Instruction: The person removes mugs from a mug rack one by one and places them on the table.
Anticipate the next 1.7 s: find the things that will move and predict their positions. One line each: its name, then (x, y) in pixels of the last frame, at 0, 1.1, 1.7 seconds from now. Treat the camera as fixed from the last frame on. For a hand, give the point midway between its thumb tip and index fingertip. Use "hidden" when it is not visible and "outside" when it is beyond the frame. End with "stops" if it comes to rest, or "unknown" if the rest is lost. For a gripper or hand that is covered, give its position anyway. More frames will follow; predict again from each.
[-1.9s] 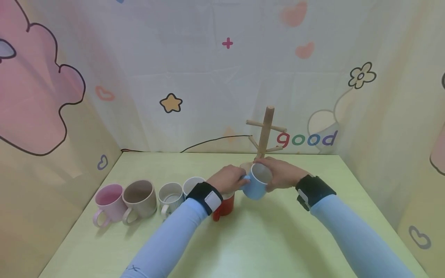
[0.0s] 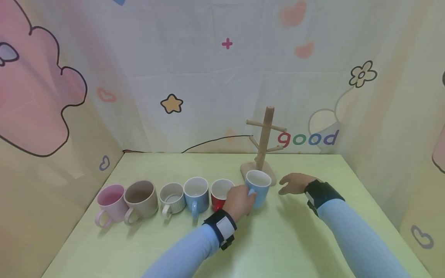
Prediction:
left hand: (256, 193) (256, 201) (256, 203)

